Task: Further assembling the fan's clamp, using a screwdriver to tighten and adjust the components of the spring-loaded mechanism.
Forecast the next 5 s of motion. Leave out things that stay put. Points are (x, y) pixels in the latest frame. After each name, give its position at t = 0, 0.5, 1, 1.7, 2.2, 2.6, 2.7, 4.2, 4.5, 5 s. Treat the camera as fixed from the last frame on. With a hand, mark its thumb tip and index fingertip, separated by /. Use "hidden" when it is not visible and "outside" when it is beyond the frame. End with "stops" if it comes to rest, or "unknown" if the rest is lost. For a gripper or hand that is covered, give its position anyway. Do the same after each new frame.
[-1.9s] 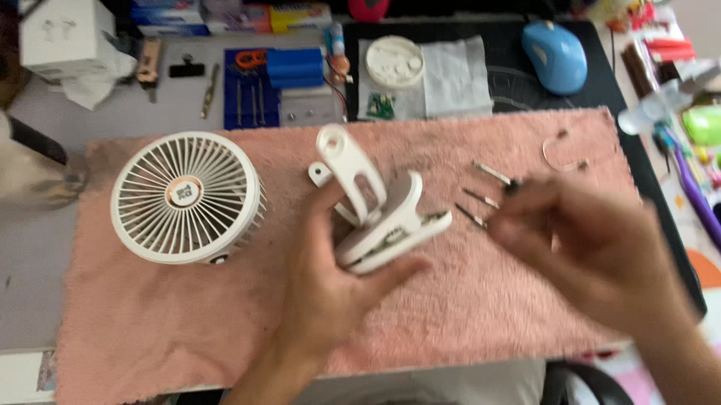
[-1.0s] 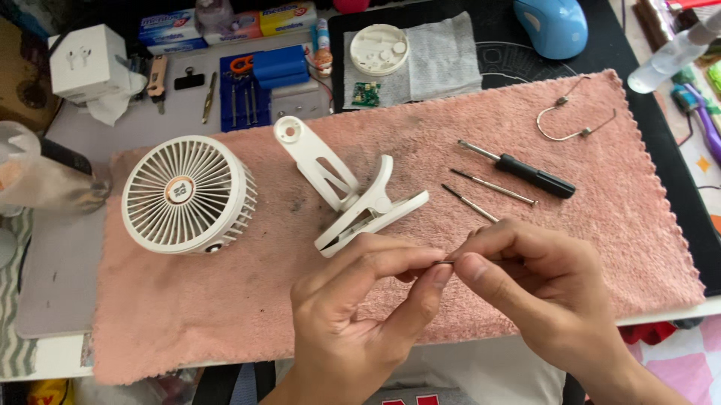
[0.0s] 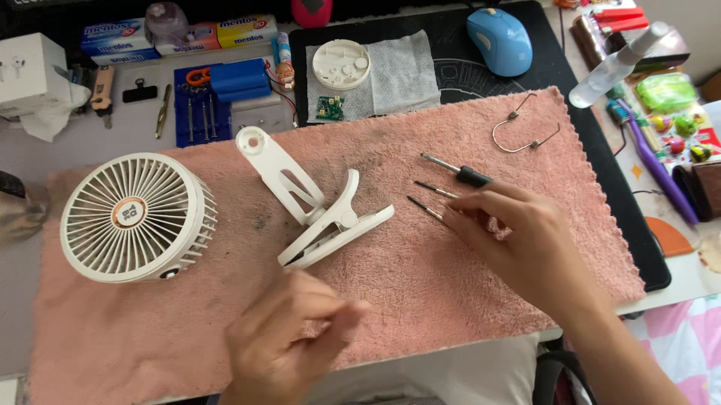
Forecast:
white fan clamp with bracket arms: (333, 218) (333, 218) (330, 220) (327, 219) (339, 218) (339, 217) (338, 218) (334, 217) (339, 215) (351, 229)
thin silver precision screwdriver: (464, 214) (448, 206) (448, 206) (438, 196) (458, 193) (468, 195) (467, 199) (477, 216) (484, 192) (445, 242)
left hand: (360, 306)/(345, 320) (333, 277)/(283, 223) (324, 263)/(298, 230) (345, 274)/(304, 226) (347, 260)/(316, 231) (345, 259)/(315, 225) (345, 261)/(309, 225) (322, 234)/(264, 202) (333, 229)/(318, 175) (344, 254)/(360, 206)
right hand: (448, 219)/(448, 213) (478, 188)/(479, 176) (472, 188)/(475, 182) (448, 206)/(453, 203) (474, 203)/(466, 192) (457, 203)/(473, 201) (454, 207)/(463, 200) (450, 225)/(456, 219) (476, 184)/(447, 191) (417, 244)/(407, 240)

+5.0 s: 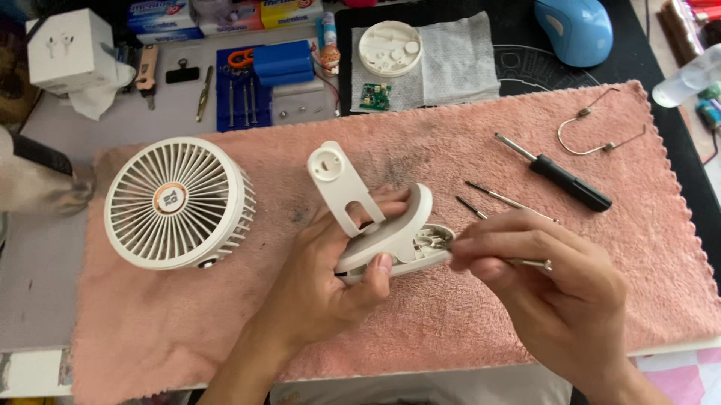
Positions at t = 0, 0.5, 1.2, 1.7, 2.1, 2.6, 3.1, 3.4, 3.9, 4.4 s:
white fan clamp with bracket arms: (394, 233) (376, 228) (379, 216) (379, 213) (382, 211) (381, 210) (379, 210) (377, 209) (383, 213) (384, 211)
thin silver precision screwdriver: (507, 259) (468, 250) (459, 255) (459, 247) (454, 253) (451, 247) (448, 231) (468, 213) (453, 234) (470, 217)
left hand: (388, 262)/(407, 209) (371, 250)/(390, 206) (387, 244)/(378, 204) (392, 246)/(374, 200) (392, 244)/(372, 205) (390, 239)/(376, 201) (389, 237)/(370, 202) (385, 235)/(369, 198) (392, 242)/(377, 202) (392, 241)/(379, 205)
right hand: (474, 260)/(461, 252) (455, 251)/(464, 251) (449, 245)/(469, 268) (451, 235)/(473, 264) (439, 230)/(427, 230) (432, 232)/(419, 223) (430, 223)/(424, 221) (448, 214)/(429, 216) (438, 232)/(427, 218) (447, 222)/(443, 246)

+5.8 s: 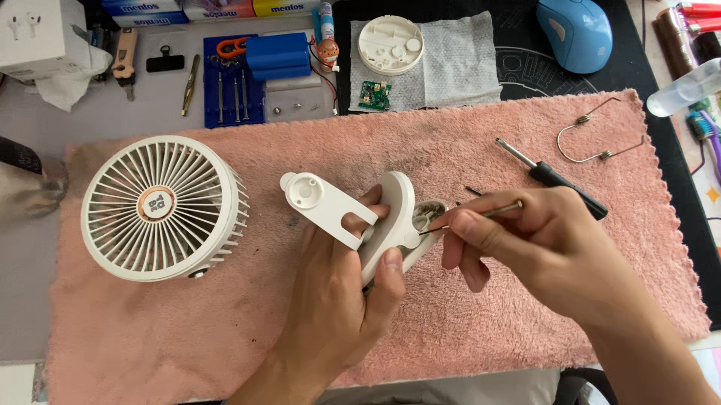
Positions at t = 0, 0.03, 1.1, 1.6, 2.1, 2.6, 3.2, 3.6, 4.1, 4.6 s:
white fan clamp with bracket arms: (390, 225) (390, 225) (375, 230) (360, 248) (357, 250) (361, 253) (355, 250) stops
thin silver precision screwdriver: (473, 218) (473, 217) (448, 231) (431, 258) (425, 253) (399, 284) (429, 261) (427, 254) (429, 265) hidden
left hand: (395, 259)/(380, 213) (394, 259)/(381, 213) (370, 254)/(376, 207) (359, 271)/(365, 223) (356, 267)/(364, 230) (360, 275)/(370, 239) (352, 271)/(363, 236) (356, 269)/(365, 230) (354, 269)/(366, 234) (349, 275)/(364, 226)
right hand: (451, 223)/(443, 252) (452, 221)/(443, 251) (431, 234)/(410, 248) (411, 266)/(384, 266) (408, 257)/(382, 267) (406, 310)/(389, 281) (410, 271)/(381, 269) (410, 257)/(380, 266) (409, 272)/(384, 273) (395, 326)/(383, 274)

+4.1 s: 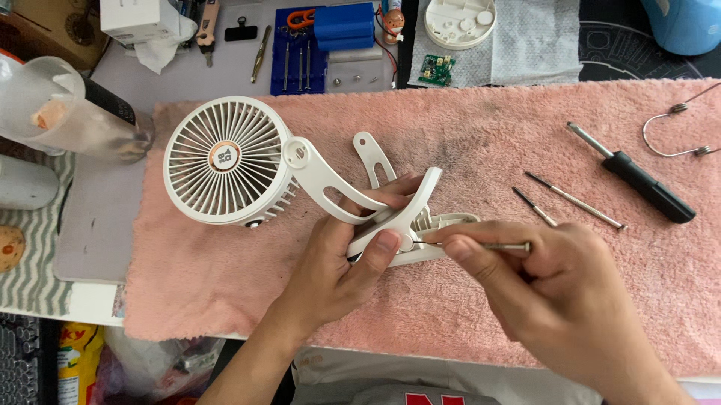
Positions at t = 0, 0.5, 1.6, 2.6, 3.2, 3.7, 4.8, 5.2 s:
white fan clamp with bracket arms: (400, 219) (399, 219) (399, 220) (424, 221) (423, 219) (421, 216) (424, 221) (426, 223)
thin silver precision screwdriver: (474, 244) hidden (470, 224) (504, 278) (489, 285) (484, 281) (506, 260) (508, 239)
left hand: (397, 235)/(412, 205) (392, 239)/(411, 196) (394, 236)/(415, 196) (425, 245)/(423, 210) (429, 245)/(420, 207) (428, 241)/(418, 209) (425, 244)/(423, 209) (425, 248)/(423, 209)
right hand: (453, 248)/(426, 247) (431, 298)/(426, 244) (461, 219)/(433, 242) (485, 267)/(468, 250) (476, 277)/(465, 251) (474, 271)/(461, 254) (478, 260)/(461, 251) (476, 240)/(473, 279)

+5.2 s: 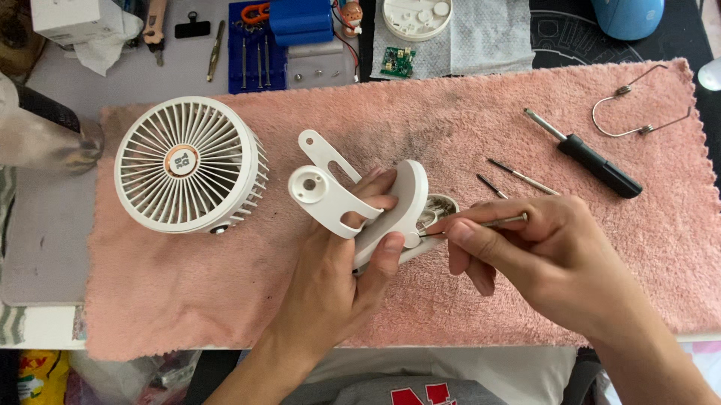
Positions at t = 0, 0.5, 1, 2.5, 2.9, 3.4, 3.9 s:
white fan clamp with bracket arms: (395, 216) (390, 213) (386, 209) (382, 208) (386, 210) (379, 208) (380, 209)
thin silver precision screwdriver: (475, 225) (470, 253) (465, 237) (456, 211) (454, 209) (451, 206) (445, 204)
left hand: (397, 240)/(393, 202) (389, 236)/(389, 202) (386, 231)/(390, 195) (378, 226)/(387, 189) (379, 228)/(389, 183) (376, 229)/(385, 191) (375, 225)/(386, 192)
right hand: (446, 229)/(445, 267) (445, 252)/(424, 239) (430, 242)/(428, 268) (428, 220)/(407, 237) (414, 251)/(411, 243) (427, 219)/(403, 228) (425, 216)/(406, 228)

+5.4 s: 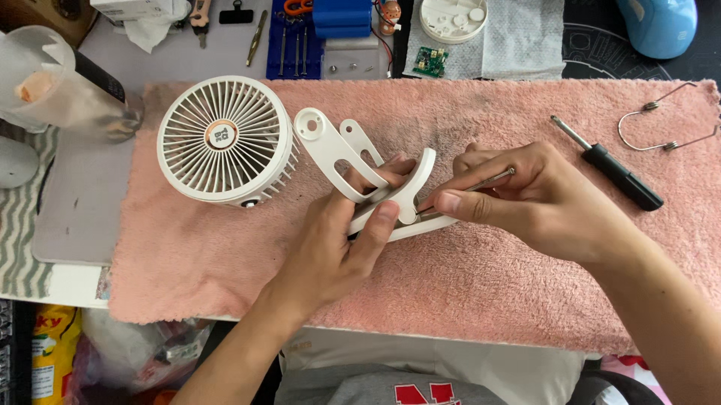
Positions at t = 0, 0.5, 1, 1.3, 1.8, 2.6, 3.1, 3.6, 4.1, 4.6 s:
thin silver precision screwdriver: (467, 190) (463, 194) (462, 218) (466, 202) (464, 194) (459, 213) (467, 194) (464, 194) (464, 193) (424, 212)
left hand: (395, 207)/(411, 167) (393, 208)/(408, 177) (393, 211)/(404, 180) (390, 209)/(405, 173) (391, 207)/(407, 179) (391, 207)/(407, 166) (392, 206)/(404, 181) (389, 207)/(405, 177) (390, 206)/(407, 174) (391, 207)/(407, 167)
right hand: (440, 207)/(424, 211) (440, 206)/(414, 206) (426, 217)/(428, 233) (424, 211)/(419, 234) (431, 209)/(417, 206) (432, 224)/(442, 218) (447, 201)/(471, 206) (447, 197)/(469, 204) (447, 199)/(468, 205) (425, 224)/(463, 248)

